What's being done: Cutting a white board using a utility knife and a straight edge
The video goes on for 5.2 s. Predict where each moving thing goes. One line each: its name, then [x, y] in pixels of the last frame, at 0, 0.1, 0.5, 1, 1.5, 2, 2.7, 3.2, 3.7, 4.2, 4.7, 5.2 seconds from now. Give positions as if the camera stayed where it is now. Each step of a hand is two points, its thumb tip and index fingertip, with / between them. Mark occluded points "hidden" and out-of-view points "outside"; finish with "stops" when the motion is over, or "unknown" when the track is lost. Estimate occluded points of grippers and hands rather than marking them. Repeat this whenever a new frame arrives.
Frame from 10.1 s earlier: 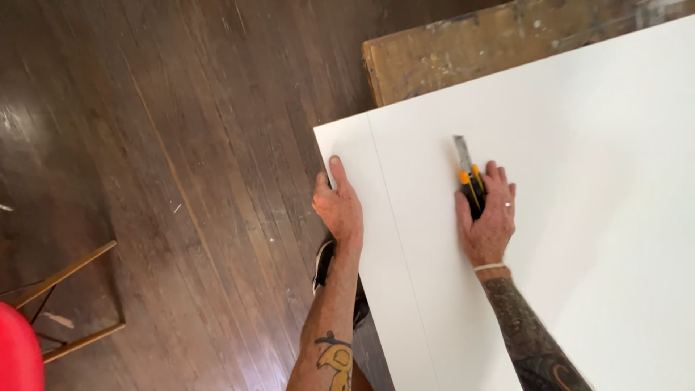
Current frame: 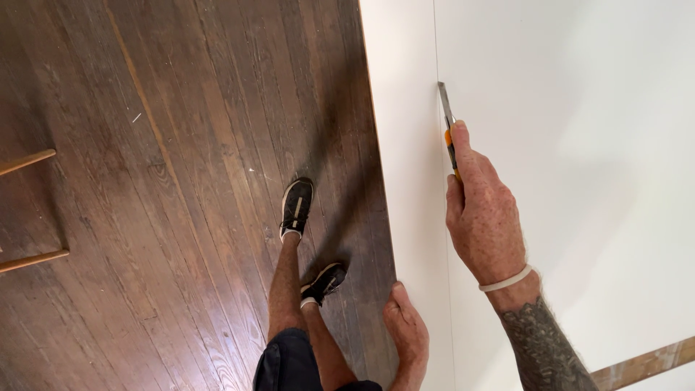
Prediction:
yellow and black utility knife: [452, 141] [453, 146] [457, 162] [459, 187] [460, 211] [459, 230] [461, 257] [460, 275] [461, 291] [460, 309] [460, 326] [461, 343]
large white board: hidden hidden hidden [544, 196] [544, 210] [542, 220] [540, 235] [539, 253] [536, 265] [534, 280] [531, 290] [529, 299]
right hand: [459, 183]/[459, 128] [460, 187]/[460, 132] [463, 201]/[463, 148] [465, 224]/[465, 175] [467, 248]/[467, 201] [465, 266]/[466, 220] [466, 288]/[464, 247] [465, 305]/[462, 266] [466, 320]/[463, 283] [467, 337]/[464, 302] [466, 354]/[464, 320] [467, 371]/[464, 337]

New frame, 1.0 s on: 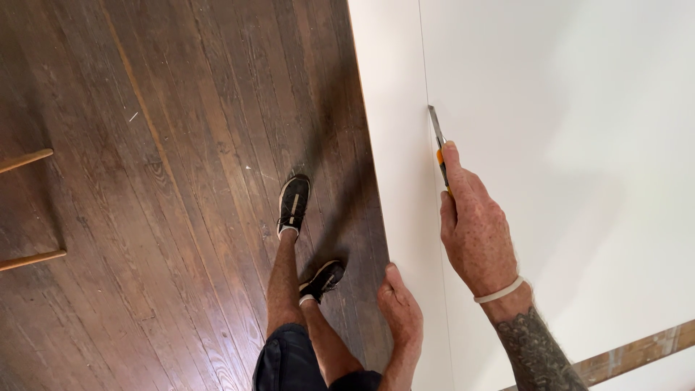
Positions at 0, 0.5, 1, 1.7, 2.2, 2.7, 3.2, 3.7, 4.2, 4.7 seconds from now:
yellow and black utility knife: [444, 161] [445, 185] [446, 204] [448, 232] [449, 250] [450, 267] [450, 287] [451, 304] [452, 321] [450, 320]
large white board: [532, 176] [533, 188] [530, 199] [529, 215] [528, 231] [525, 243] [524, 257] [521, 268] [520, 277] [514, 284]
left hand: [389, 268]/[402, 295] [388, 269]/[400, 297] [388, 270]/[402, 298] [388, 269]/[405, 272] [387, 269]/[401, 268] [387, 271]/[403, 270] [388, 273]/[401, 270] [387, 273]/[400, 271] [385, 270]/[400, 268] [396, 282]/[398, 285]
right hand: [452, 198]/[449, 147] [454, 222]/[451, 174] [453, 241]/[452, 194] [454, 264]/[451, 222] [454, 281]/[450, 241] [456, 297]/[452, 258] [457, 315]/[453, 278] [458, 332]/[454, 297] [459, 350]/[454, 314] [453, 345]/[454, 307]

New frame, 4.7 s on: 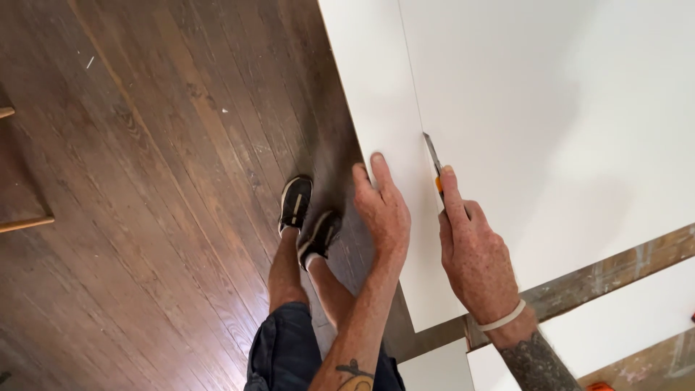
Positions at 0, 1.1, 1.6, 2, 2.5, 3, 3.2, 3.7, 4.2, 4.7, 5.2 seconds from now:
yellow and black utility knife: [441, 187] [441, 198] [443, 217] [445, 228] [446, 242] [448, 257] [449, 261] [453, 276] [455, 292] [458, 302] [459, 312]
large white board: [521, 137] [513, 185] [509, 190] [511, 195] [511, 198] [511, 206] [510, 210] [514, 216] [515, 222] [514, 227] [513, 234]
left hand: [375, 158]/[381, 170] [385, 210]/[399, 218] [384, 209]/[398, 215] [384, 208]/[398, 215] [383, 207]/[397, 211] [382, 207]/[396, 212] [381, 207]/[396, 212] [380, 213]/[392, 204] [380, 212]/[394, 212] [380, 211]/[396, 217] [380, 212]/[394, 232]
right hand: [447, 218]/[445, 168] [447, 229]/[444, 185] [449, 244]/[445, 202] [451, 256]/[447, 215] [452, 268]/[448, 227] [455, 284]/[451, 244] [455, 289]/[451, 250] [455, 305]/[457, 267] [459, 319]/[459, 283] [461, 328]/[461, 293] [465, 342]/[462, 307]

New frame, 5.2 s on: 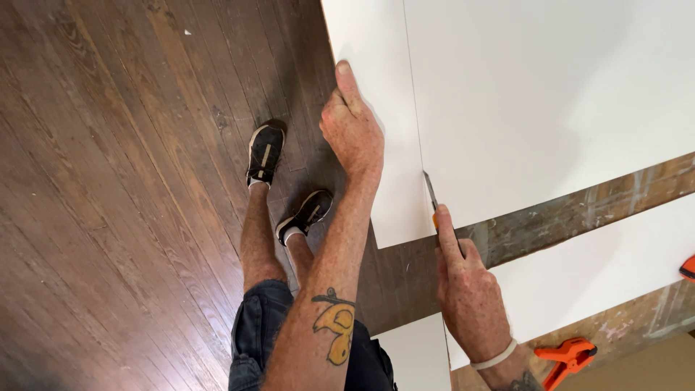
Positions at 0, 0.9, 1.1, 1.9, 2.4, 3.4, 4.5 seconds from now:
yellow and black utility knife: [438, 222] [441, 257] [440, 263] [509, 285] [565, 237] [619, 39] [553, 38]
large white board: [510, 101] [512, 114] [511, 117] [533, 92] [541, 90] [549, 84] outside
left hand: [345, 72]/[364, 115] [343, 72]/[361, 114] [342, 72]/[361, 114] [343, 72]/[364, 113] [344, 76]/[363, 119] [372, 75]/[372, 110] [376, 166]/[370, 165]
right hand: [442, 259]/[441, 213] [447, 301]/[445, 255] [448, 308]/[445, 263] [494, 313]/[525, 269] [539, 257]/[575, 233] [599, 60]/[589, 36] [527, 56]/[559, 36]

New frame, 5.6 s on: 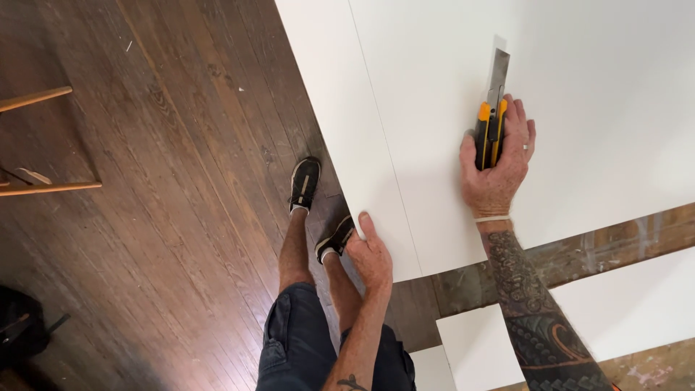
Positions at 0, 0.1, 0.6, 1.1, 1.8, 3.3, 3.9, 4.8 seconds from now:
yellow and black utility knife: [492, 115] [493, 113] [495, 111] [490, 115] [493, 113] outside outside outside
large white board: [505, 125] [506, 121] [515, 108] [515, 98] [522, 78] outside outside outside
left hand: [365, 211]/[381, 228] [364, 209]/[379, 227] [362, 211]/[379, 229] [342, 163]/[356, 179] [329, 127]/[350, 151] [291, 20]/[318, 48] [285, 8]/[321, 46] outside
right hand: [466, 133]/[500, 109] [466, 134]/[499, 110] [468, 133]/[501, 108] [465, 133]/[502, 103] [467, 133]/[502, 106] outside outside outside

